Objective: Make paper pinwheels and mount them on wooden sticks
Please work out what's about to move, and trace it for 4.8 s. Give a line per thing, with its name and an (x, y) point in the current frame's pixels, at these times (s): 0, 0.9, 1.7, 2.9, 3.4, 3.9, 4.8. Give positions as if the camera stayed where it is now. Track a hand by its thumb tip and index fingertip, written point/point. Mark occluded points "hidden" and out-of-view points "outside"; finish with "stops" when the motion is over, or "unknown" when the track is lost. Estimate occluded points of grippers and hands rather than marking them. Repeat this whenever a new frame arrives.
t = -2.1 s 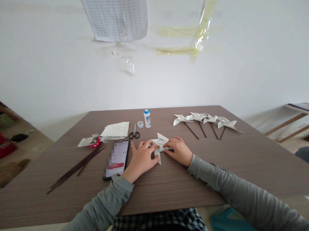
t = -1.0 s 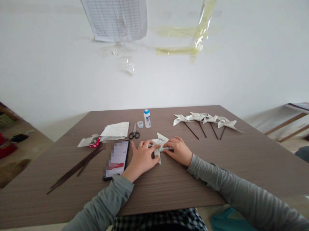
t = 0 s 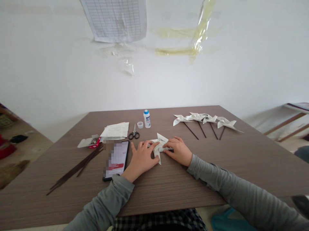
left hand: (156, 156)/(158, 144) (155, 156)/(158, 145) (156, 156)/(160, 147) (152, 156)/(158, 145) (149, 154)/(156, 142) (153, 151)/(155, 143) (152, 151)/(156, 145)

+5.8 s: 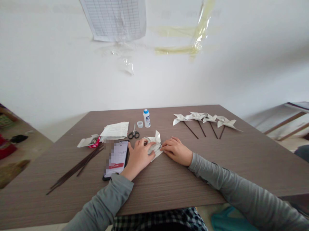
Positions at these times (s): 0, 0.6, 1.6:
right hand: (164, 151)/(159, 152) (161, 144)/(156, 144) (159, 145)/(157, 145)

